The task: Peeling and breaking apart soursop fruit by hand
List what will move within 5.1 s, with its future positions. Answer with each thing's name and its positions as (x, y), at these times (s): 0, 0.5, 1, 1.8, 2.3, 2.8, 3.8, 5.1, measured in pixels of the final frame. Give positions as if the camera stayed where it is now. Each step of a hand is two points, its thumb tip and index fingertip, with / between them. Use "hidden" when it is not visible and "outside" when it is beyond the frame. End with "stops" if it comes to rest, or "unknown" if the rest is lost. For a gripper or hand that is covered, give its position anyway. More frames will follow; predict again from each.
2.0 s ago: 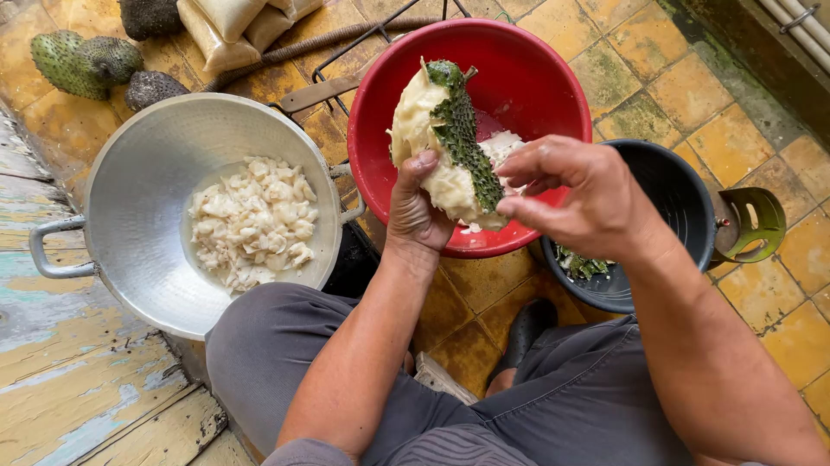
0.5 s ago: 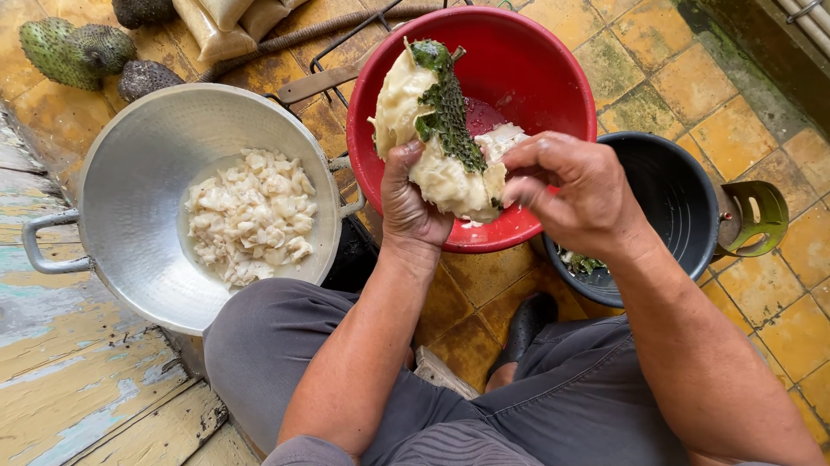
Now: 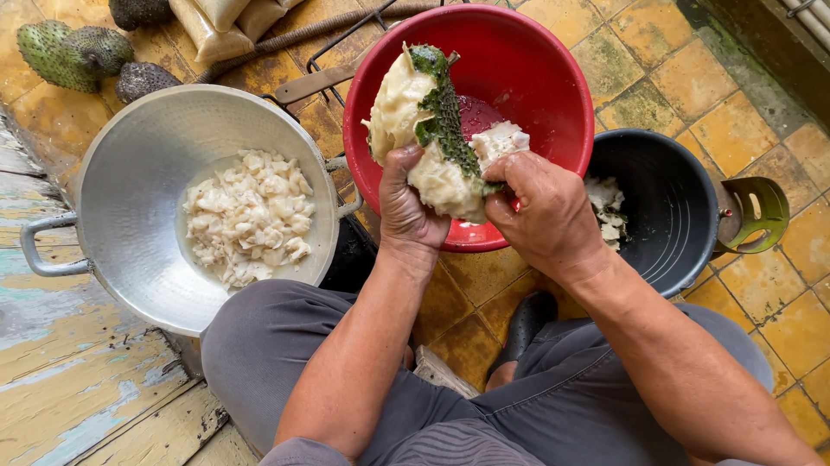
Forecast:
partly peeled soursop: (428, 132) (416, 138) (411, 142) (415, 142) (430, 145) (441, 145) (468, 151) (465, 158)
scrap of green soursop peel: hidden (524, 188) (498, 203) (514, 190) (641, 174) hidden hidden hidden
left hand: (418, 149)/(422, 122) (383, 139)/(407, 119) (381, 145)/(401, 133) (386, 146)/(407, 128) (393, 157)/(446, 124) (416, 161)/(456, 130) (462, 178)/(464, 150) (466, 170)/(463, 150)
right hand: (484, 182)/(483, 180) (500, 195)/(497, 184) (477, 204)/(477, 194) (490, 186)/(483, 186) (628, 211)/(635, 171) (505, 227)/(501, 203) (493, 173)/(508, 150) (507, 173)/(507, 155)

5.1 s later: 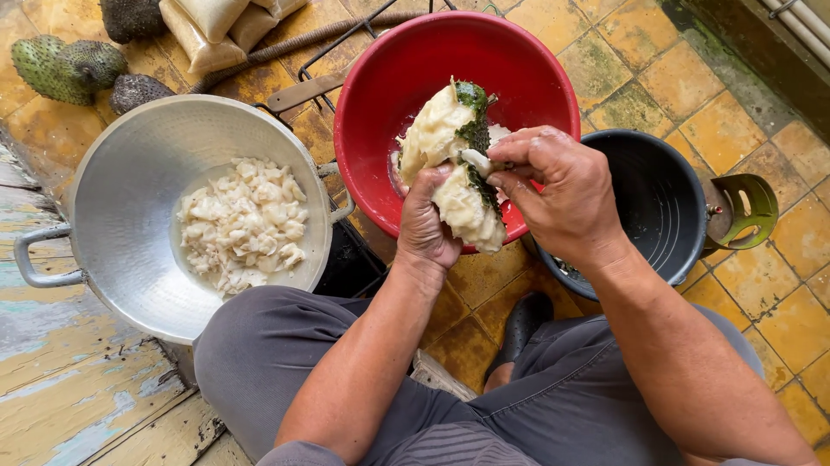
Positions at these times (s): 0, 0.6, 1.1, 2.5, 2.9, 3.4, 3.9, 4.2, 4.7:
left hand: (455, 172)/(453, 152) (456, 174)/(453, 157) (461, 180)/(452, 154) (454, 169)/(451, 154) (455, 171)/(453, 163) (458, 172)/(455, 164) (442, 162)/(443, 151) (440, 162)/(441, 150) (435, 159)/(436, 144)
right hand: (495, 174)/(495, 156) (511, 175)/(510, 173) (502, 180)/(507, 171) (500, 166)/(493, 159) (499, 171)/(489, 167) (510, 173)/(493, 164) (505, 184)/(483, 166) (491, 171)/(481, 164) (508, 175)/(491, 176)

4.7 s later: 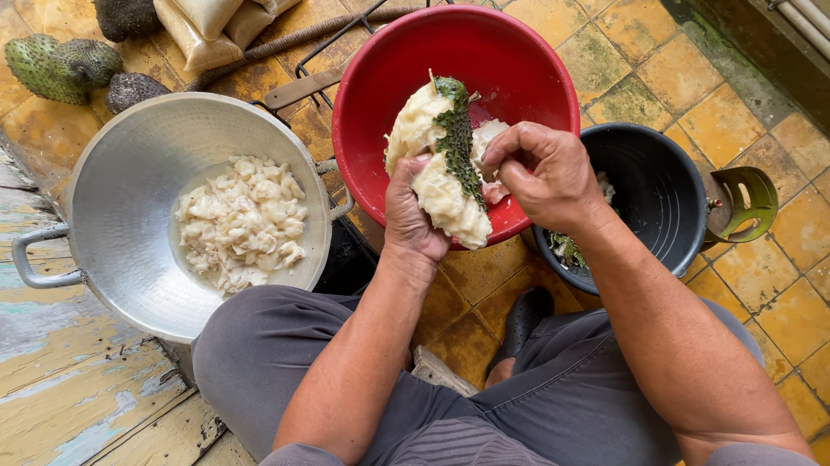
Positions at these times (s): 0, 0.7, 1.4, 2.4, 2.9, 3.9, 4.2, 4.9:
partly peeled soursop: (440, 158) (426, 151) (425, 152) (422, 150) (420, 151) (410, 146) stops
left hand: (433, 156)/(434, 140) (407, 153)/(415, 133) (408, 151)/(420, 130) (397, 149)/(410, 129) (399, 151)/(412, 133) (392, 148)/(396, 124) (392, 144)/(399, 122) (395, 141)/(403, 120)
right hand: (507, 171)/(490, 172) (489, 170)/(489, 150) (489, 174)/(483, 176) (481, 176)/(474, 173) (481, 161)/(488, 178) (503, 156)/(504, 165) (502, 157)/(504, 166) (509, 163)/(503, 176)

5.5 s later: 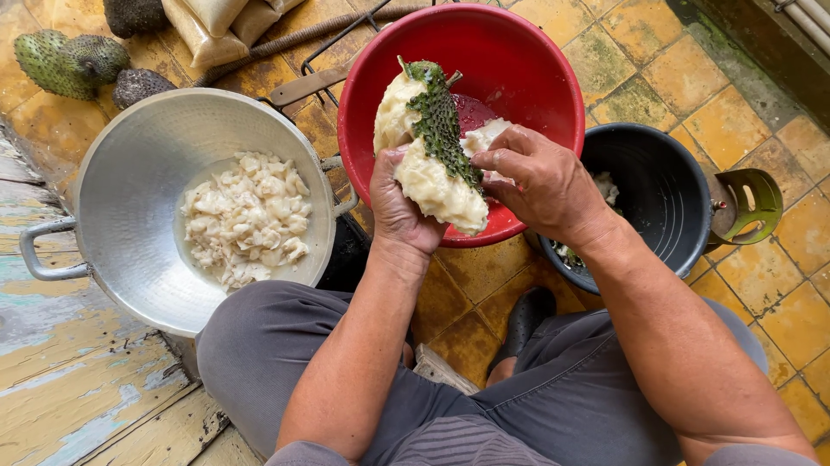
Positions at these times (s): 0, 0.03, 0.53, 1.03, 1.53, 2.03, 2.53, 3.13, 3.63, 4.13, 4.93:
partly peeled soursop: (429, 148) (430, 147) (434, 149) (433, 136) (425, 127) (449, 124) (447, 136) (447, 143) (439, 145) (432, 146) (416, 138)
left hand: (408, 148)/(412, 123) (408, 149)/(413, 123) (423, 152)/(431, 127) (447, 163)/(420, 125) (452, 161)/(422, 125) (429, 161)/(425, 132) (432, 170)/(443, 140) (437, 159)/(435, 129) (418, 159)/(425, 140) (409, 154)/(412, 137) (375, 150)/(380, 137)
right hand: (482, 178)/(476, 166) (480, 176)/(476, 166) (527, 157)/(526, 150) (648, 186)/(648, 172) (462, 198)/(465, 141) (511, 178)/(501, 121) (510, 183)/(492, 135) (497, 163)/(493, 144) (496, 158)/(505, 149) (509, 194)/(491, 172) (500, 195)/(519, 197)

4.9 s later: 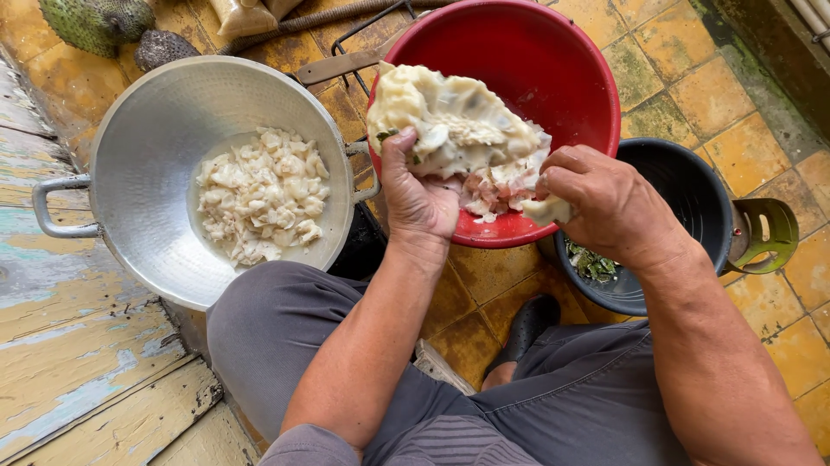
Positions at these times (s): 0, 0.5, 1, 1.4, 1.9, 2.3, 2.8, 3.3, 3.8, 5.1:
partly peeled soursop: (451, 124) (461, 116) (485, 134) (501, 148) (501, 155) (497, 144) (485, 130) (465, 118) (454, 114) (456, 112)
left hand: (410, 132)/(413, 120) (449, 135)/(442, 117) (473, 151)/(480, 130) (511, 185)/(498, 138) (509, 193)/(497, 139) (484, 150)/(490, 137) (455, 129)/(461, 120) (441, 126)/(437, 122) (448, 132)/(433, 122) (428, 118)/(439, 114)
right hand: (536, 191)/(556, 195) (545, 166)/(548, 168) (526, 173)/(508, 140) (551, 197)/(510, 137) (524, 181)/(516, 154) (510, 159)/(512, 159) (488, 208)/(495, 153) (534, 198)/(544, 186) (524, 160)/(530, 137) (481, 196)/(480, 198)

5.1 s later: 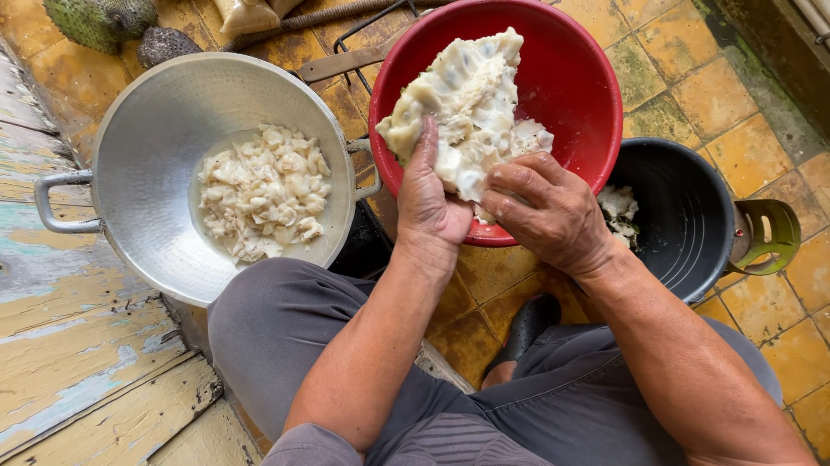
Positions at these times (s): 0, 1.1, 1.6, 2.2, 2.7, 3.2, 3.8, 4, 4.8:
partly peeled soursop: (459, 111) (461, 108) (481, 118) (478, 106) (467, 99) (471, 99) (478, 109) (476, 119) (445, 113)
left hand: (431, 117)/(442, 113) (448, 128)/(435, 126) (459, 131)/(451, 134) (443, 114)/(448, 124) (445, 119)/(447, 115) (489, 149)/(454, 122) (487, 149)/(458, 120) (492, 148)/(461, 124) (476, 141)/(438, 128)
right hand: (484, 196)/(483, 197) (516, 148)/(525, 117) (487, 183)/(501, 137) (476, 173)/(485, 177) (498, 172)/(514, 180) (541, 154)/(547, 168) (571, 134)/(574, 148) (574, 129)/(583, 134) (541, 167)/(537, 160)

